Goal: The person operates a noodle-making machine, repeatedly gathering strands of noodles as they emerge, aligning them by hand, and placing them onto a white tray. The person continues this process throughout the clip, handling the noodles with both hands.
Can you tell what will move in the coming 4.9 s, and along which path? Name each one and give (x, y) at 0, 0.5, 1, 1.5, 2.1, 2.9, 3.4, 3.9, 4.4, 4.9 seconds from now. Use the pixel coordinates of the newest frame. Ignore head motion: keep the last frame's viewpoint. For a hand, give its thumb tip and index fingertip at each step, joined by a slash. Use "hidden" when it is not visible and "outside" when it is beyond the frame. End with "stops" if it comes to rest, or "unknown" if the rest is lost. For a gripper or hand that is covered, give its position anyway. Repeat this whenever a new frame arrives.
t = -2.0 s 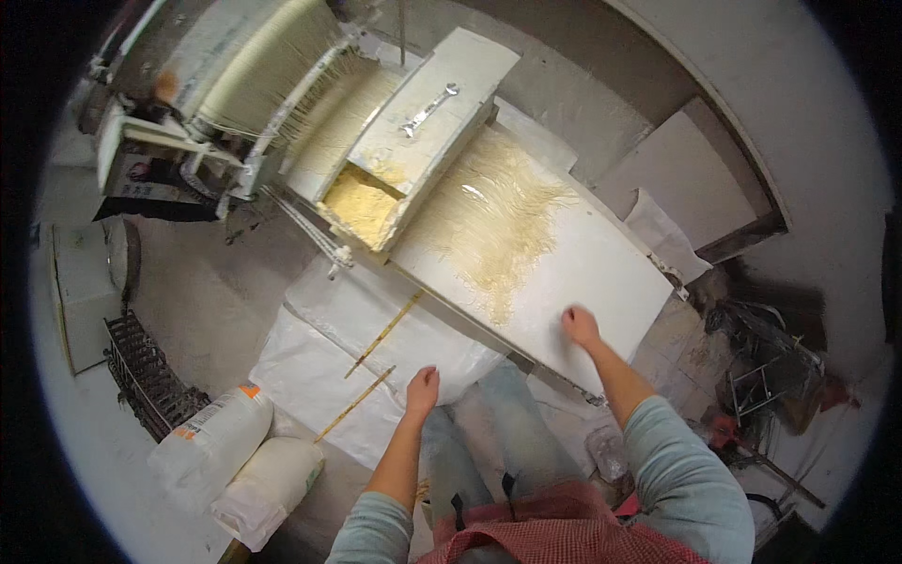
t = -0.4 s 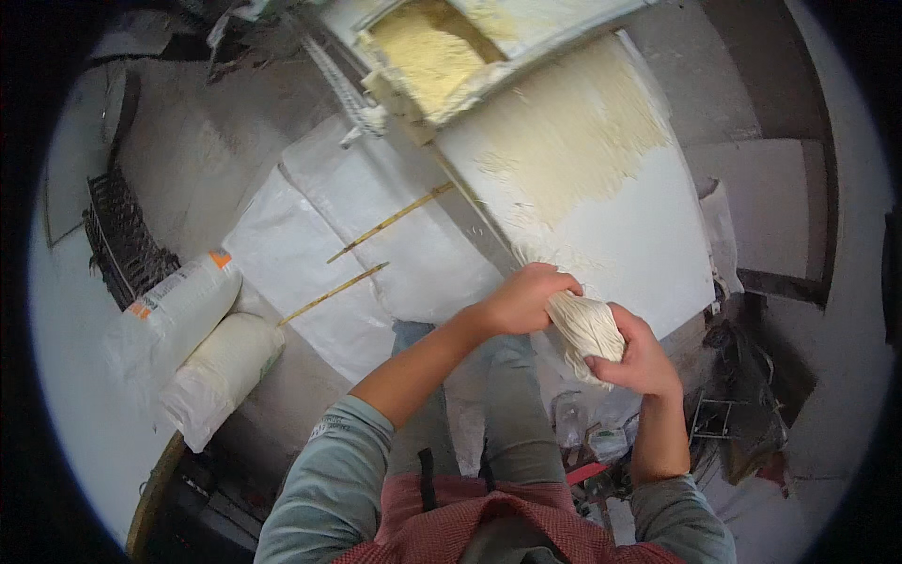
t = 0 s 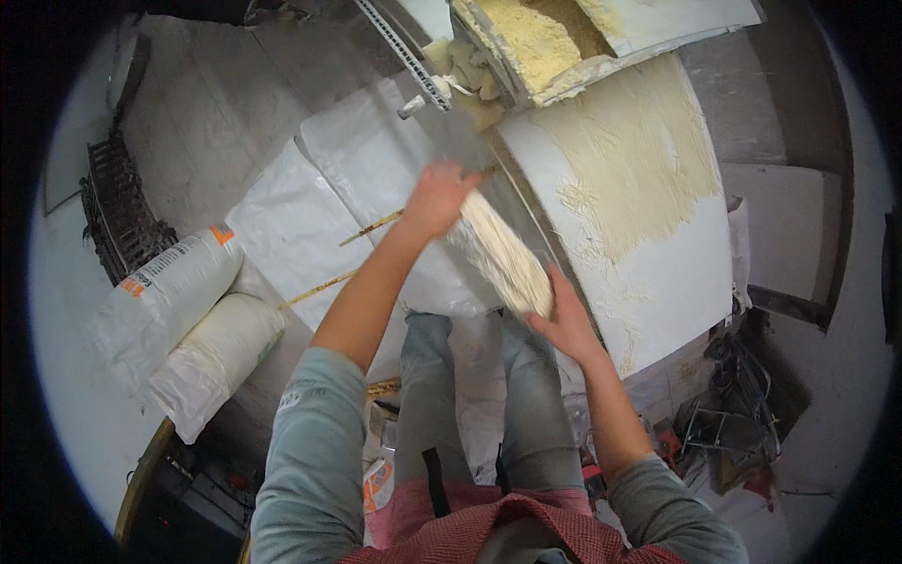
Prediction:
bundle of pale noodles: (503, 257) (499, 195) hidden hidden hidden hidden hidden hidden hidden hidden
bundle of pale noodles: (630, 158) (630, 158) (642, 163) (644, 221) (645, 292) (466, 191) stops
bundle of pale noodles: hidden hidden hidden hidden (654, 131) (654, 131) (647, 159) (639, 180) (670, 210) (640, 315)
left hand: (458, 203)/(466, 187) (492, 251)/(484, 217) (626, 279)/(624, 237) (562, 347)/(569, 316) (647, 329)/(667, 293) (406, 166)/(403, 141) (588, 224)/(570, 181) (590, 331)/(600, 303) (591, 314)/(601, 263) (601, 305)/(618, 285)
right hand: (536, 314)/(552, 270) (637, 266)/(646, 247) (627, 213)/(657, 184) (674, 304)/(689, 297) (666, 370)/(663, 343) (558, 342)/(563, 310) (665, 149)/(704, 142) (660, 278)/(668, 265) (651, 292)/(653, 276) (645, 411)/(640, 371)

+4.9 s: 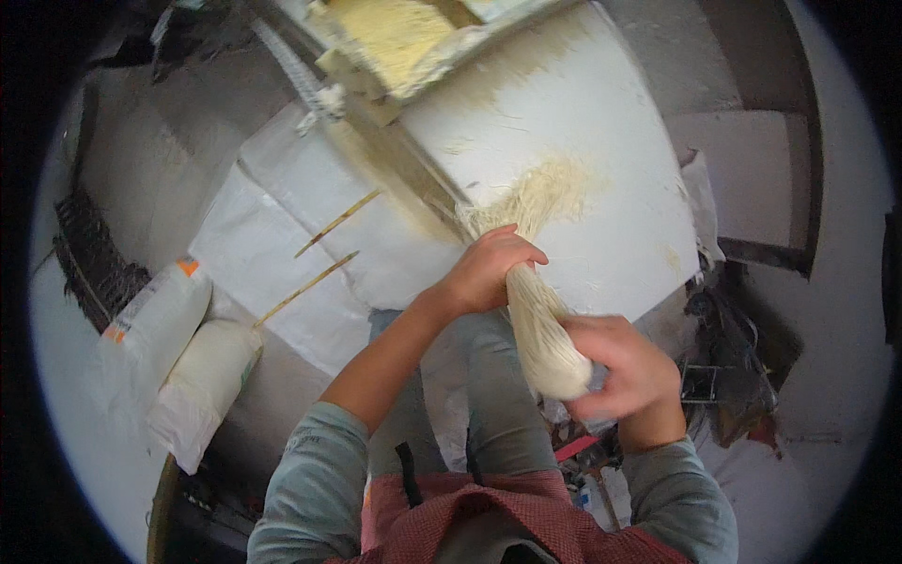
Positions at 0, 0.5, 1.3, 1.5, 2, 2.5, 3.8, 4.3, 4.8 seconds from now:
bundle of pale noodles: (536, 303) (417, 279) (410, 184) (410, 184) (410, 184) hidden hidden hidden hidden
bundle of pale noodles: (514, 63) (514, 63) (546, 112) (569, 109) (566, 162) (580, 185) (399, 188) hidden hidden
bundle of pale noodles: hidden hidden hidden hidden hidden hidden (553, 86) (545, 104) (542, 157)
left hand: (528, 286)/(543, 262) (359, 201)/(360, 185) (514, 177)/(482, 139) (560, 195)/(548, 159) (519, 315)/(529, 287) (570, 268)/(582, 201) (410, 199)/(396, 164) (537, 148)/(515, 108) (522, 325)/(528, 291)
right hand: (566, 403)/(552, 362) (469, 373)/(458, 331) (566, 82)/(611, 63) (513, 142)/(533, 102) (635, 257)/(646, 247) (576, 296)/(575, 270) (550, 253)/(548, 234) (509, 82)/(549, 44) (619, 255)/(628, 240)

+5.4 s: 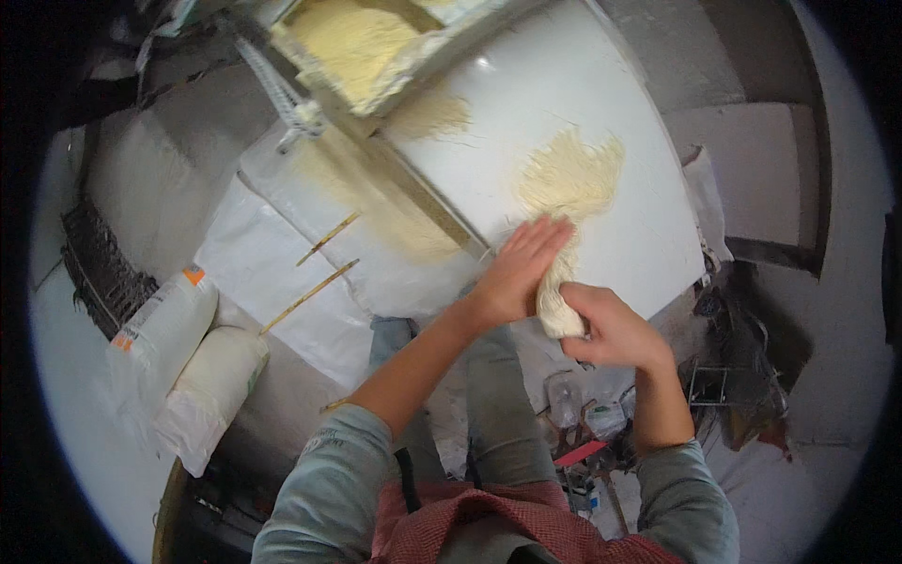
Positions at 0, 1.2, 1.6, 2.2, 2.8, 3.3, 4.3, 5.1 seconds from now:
bundle of pale noodles: (564, 226) (359, 192) hidden hidden hidden hidden hidden hidden
bundle of pale noodles: (430, 113) (430, 113) (430, 113) (518, 112) (538, 132) (573, 174) (345, 312) (358, 194)
left hand: (554, 295)/(567, 233) (391, 258)/(385, 234) (443, 242)/(441, 215) (484, 195)/(440, 162) (530, 285)/(533, 250) (490, 292)/(486, 248) (330, 230)/(329, 217) (460, 191)/(420, 153)
right hand: (570, 340)/(563, 309) (490, 222)/(514, 188) (500, 216)/(493, 194) (561, 78)/(594, 50) (583, 224)/(589, 199) (612, 257)/(621, 241) (404, 430)/(394, 380) (584, 78)/(621, 56)

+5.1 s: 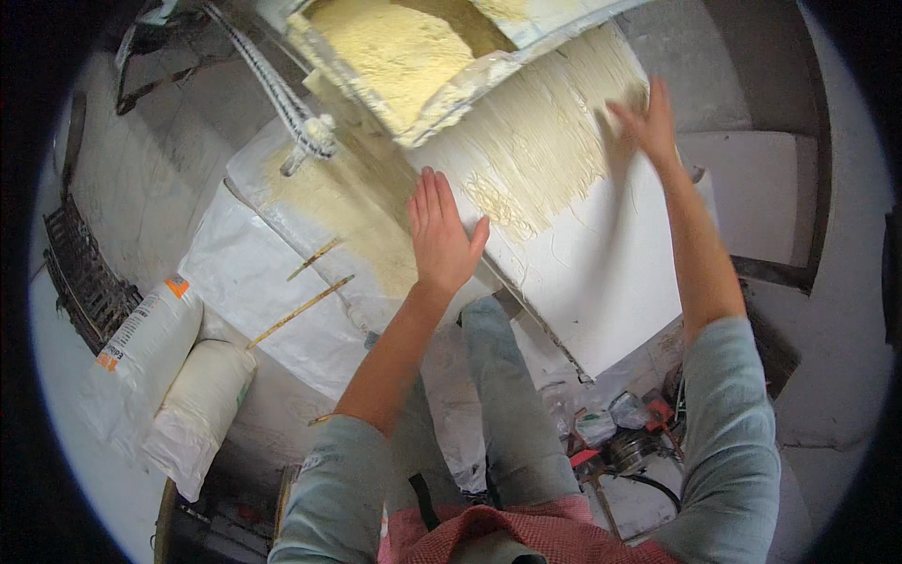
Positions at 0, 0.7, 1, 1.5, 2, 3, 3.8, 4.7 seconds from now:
bundle of pale noodles: (543, 141) (544, 171) (576, 197) (535, 335) (350, 343) hidden hidden hidden
bundle of pale noodles: hidden hidden hidden hidden hidden (541, 132) (548, 189) (515, 398)
left hand: (481, 219)/(439, 176) (545, 346)/(554, 313) (530, 358)/(535, 318) (542, 306)/(556, 275) (309, 255)/(308, 237) (487, 186)/(445, 149) (518, 362)/(521, 328) (502, 317)/(504, 306)
right hand: (610, 105)/(646, 84) (614, 260)/(625, 245) (629, 283)/(640, 273) (571, 435)/(555, 396) (418, 444)/(402, 406) (555, 63)/(578, 46) (633, 288)/(646, 281) (547, 546)/(523, 510)

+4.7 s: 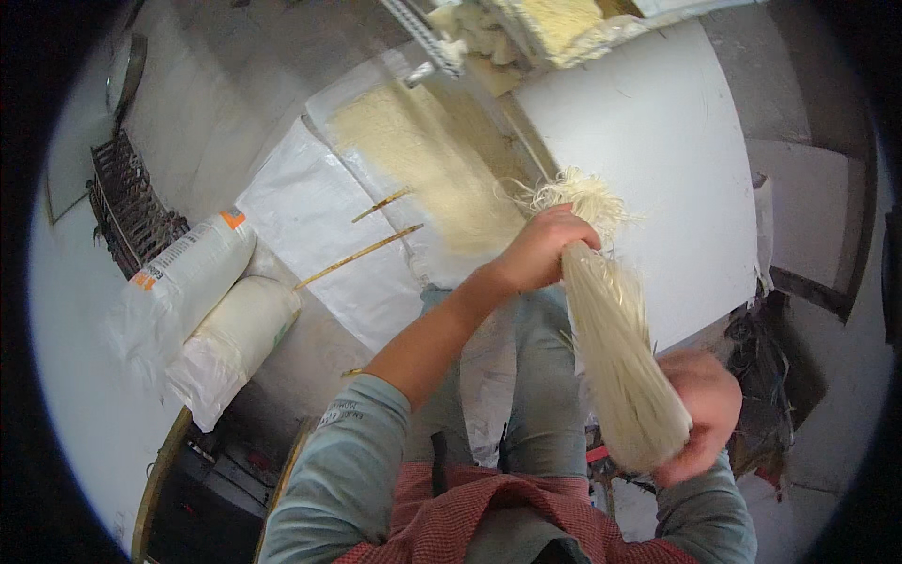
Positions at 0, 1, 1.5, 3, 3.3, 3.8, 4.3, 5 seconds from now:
bundle of pale noodles: hidden (629, 92) (637, 95) (476, 290) (412, 175) hidden hidden hidden
bundle of pale noodles: hidden hidden hidden hidden hidden hidden (615, 94) (611, 144)
left hand: (590, 259)/(594, 248) (508, 168)/(498, 130) (630, 158)/(622, 118) (424, 201)/(425, 193) (331, 166)/(334, 143) (516, 157)/(506, 121) (573, 109)/(527, 76) (604, 309)/(609, 274)
right hand: (638, 476)/(624, 426) (644, 211)/(647, 196) (575, 96)/(588, 61) (495, 396)/(488, 360) (488, 361)/(487, 334) (644, 238)/(642, 229) (657, 31)/(679, 9) (667, 238)/(675, 223)

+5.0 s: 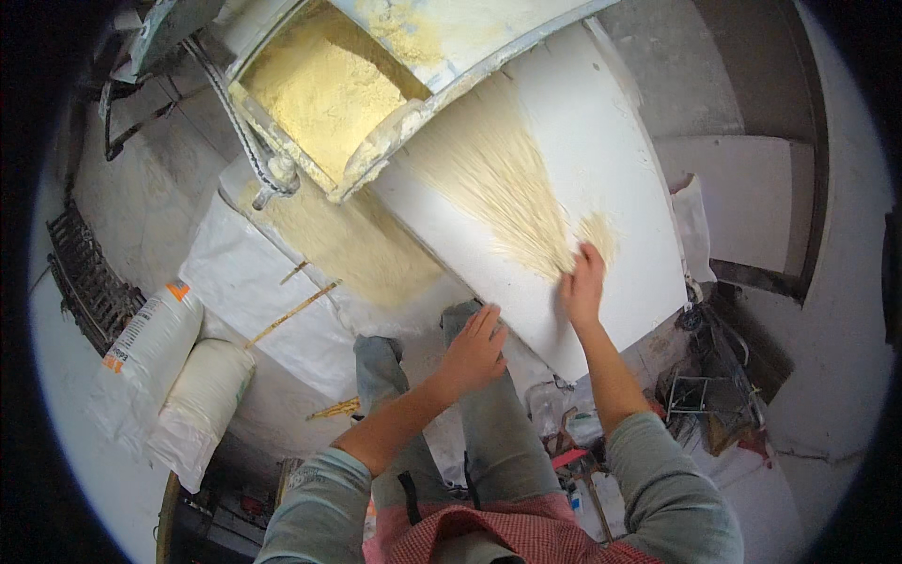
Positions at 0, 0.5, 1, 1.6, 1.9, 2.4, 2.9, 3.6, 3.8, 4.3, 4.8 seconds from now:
bundle of pale noodles: (500, 183) (529, 220) (481, 403) (345, 248) hidden hidden hidden hidden hidden hidden hidden
bundle of pale noodles: hidden hidden hidden hidden hidden (492, 116) (514, 136) (537, 211) (537, 241) (487, 415) (380, 261)
left hand: (502, 359)/(504, 324) (509, 344)/(512, 286) (455, 323)/(464, 307) (313, 229)/(312, 204) (374, 262)/(361, 231) (430, 200)/(389, 164) (516, 215)/(503, 178) (458, 366)/(467, 335) (497, 340)/(507, 293) (454, 314)/(465, 299) (307, 216)/(306, 184)
right hand: (569, 273)/(576, 257) (553, 343)/(552, 321) (513, 563)/(491, 533) (473, 366)/(479, 343) (547, 325)/(557, 306) (574, 221)/(584, 200) (441, 155)/(446, 114) (593, 313)/(603, 308) (558, 346)/(560, 329) outside/(497, 532) (451, 393)/(458, 368)

